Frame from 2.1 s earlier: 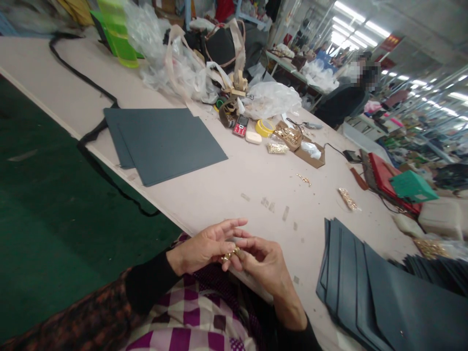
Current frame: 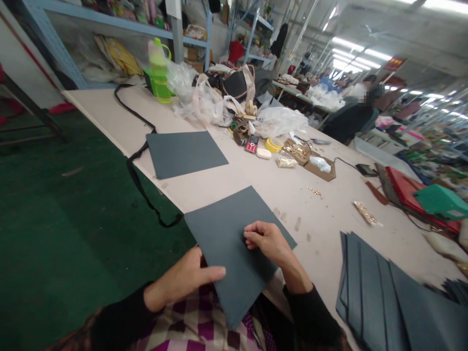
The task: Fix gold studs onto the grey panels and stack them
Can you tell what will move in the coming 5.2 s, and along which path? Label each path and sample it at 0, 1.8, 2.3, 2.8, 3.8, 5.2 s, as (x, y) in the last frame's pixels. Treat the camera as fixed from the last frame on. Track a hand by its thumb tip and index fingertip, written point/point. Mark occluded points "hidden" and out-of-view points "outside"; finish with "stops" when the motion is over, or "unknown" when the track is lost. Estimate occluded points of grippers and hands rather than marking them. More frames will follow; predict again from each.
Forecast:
grey leather panel: (238, 249) (283, 237) (283, 237) (282, 236) (275, 238) outside
left hand: (226, 272)/(231, 257) (238, 245)/(261, 232) unknown
right hand: (245, 232)/(244, 233) (327, 197)/(326, 196) (324, 193)/(323, 193) (325, 199)/(321, 202) (263, 226)/(260, 229) outside

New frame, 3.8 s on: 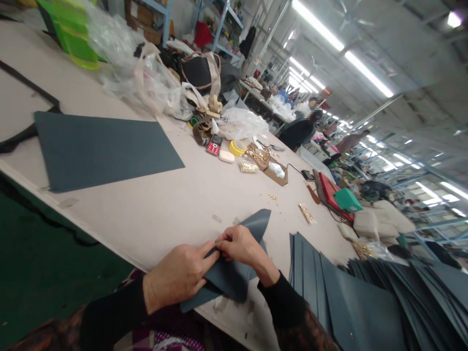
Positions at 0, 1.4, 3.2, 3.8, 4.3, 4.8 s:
grey leather panel: (233, 266) (391, 342) hidden (336, 314) stops
grey leather panel: (106, 150) hidden (129, 200) (177, 242) (171, 294) (173, 281)
left hand: (201, 271)/(218, 259) (262, 317)/(263, 296) (176, 239)/(170, 232) (121, 257)/(107, 244) (151, 289)/(149, 291) (160, 271)/(162, 268)
right hand: (220, 246)/(217, 249) (429, 342)/(442, 318) (215, 268)/(217, 256) (210, 242)/(209, 240) (196, 250)/(198, 248) (177, 262)/(178, 263)

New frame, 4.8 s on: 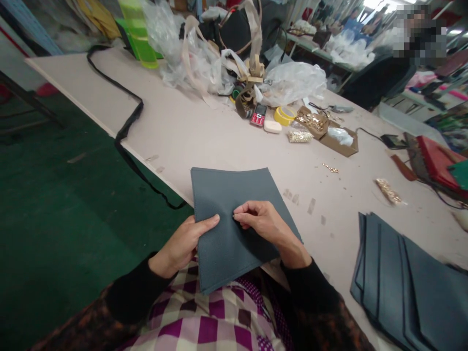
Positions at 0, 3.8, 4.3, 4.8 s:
grey leather panel: (235, 224) (290, 213) (297, 207) (305, 200)
left hand: (223, 219)/(223, 219) (259, 233)/(259, 225) unknown
right hand: (235, 216)/(235, 218) (266, 209)/(264, 217) unknown

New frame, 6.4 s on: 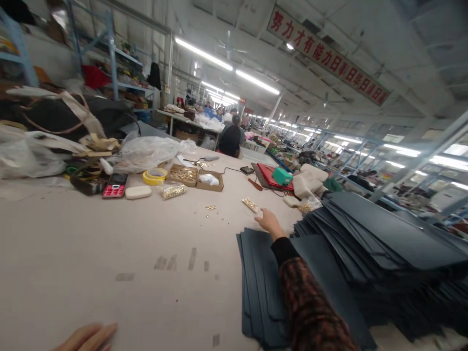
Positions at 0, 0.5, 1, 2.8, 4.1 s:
flat clear bag of gold studs: (251, 206) (248, 204) (221, 204) (163, 268) (163, 268)
small clear bag of pale gold studs: (173, 192) (173, 192) (173, 192) (175, 191) (168, 229)
right hand: (256, 218)/(261, 210) (249, 206)/(252, 208) (220, 203)/(219, 211) (184, 220)/(182, 232) (181, 224)/(184, 222)

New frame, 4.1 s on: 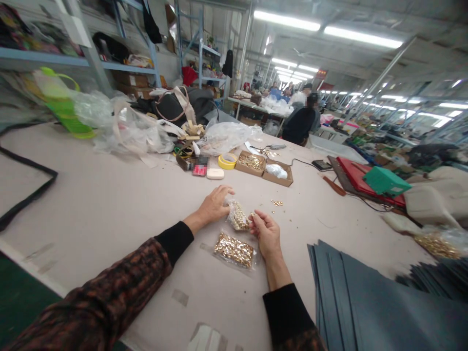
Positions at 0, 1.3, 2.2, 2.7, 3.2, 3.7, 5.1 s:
small pile of loose gold studs: (278, 204) (278, 204) (278, 204) (278, 204) (276, 205) (276, 208) (267, 209)
left hand: (230, 207)/(236, 198) (236, 205)/(234, 214) (237, 201)/(243, 208) (245, 210)/(252, 210) (237, 199)/(243, 199) (234, 198)/(242, 200) (230, 196)/(240, 201)
right hand: (253, 216)/(253, 212) (240, 214)/(242, 213) (243, 211)/(243, 212) (248, 210)/(249, 220) (273, 202)/(278, 197) (271, 206)/(276, 209) (263, 205)/(273, 214)

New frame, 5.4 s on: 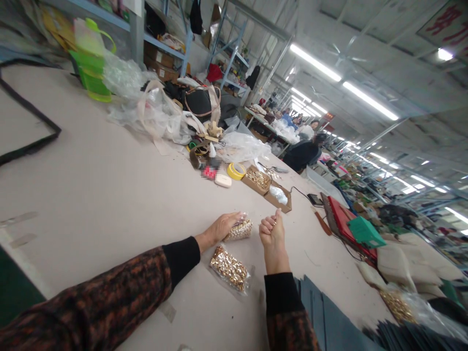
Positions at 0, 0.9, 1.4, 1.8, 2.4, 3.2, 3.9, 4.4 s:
small pile of loose gold studs: (269, 226) (251, 221) hidden hidden hidden hidden hidden hidden
right hand: (280, 206)/(275, 222) (275, 199)/(265, 214) (279, 206)/(268, 212) (278, 252)/(273, 238) (279, 259)/(272, 259) (258, 227)/(254, 223) (277, 256)/(272, 257) (274, 255)/(272, 257)

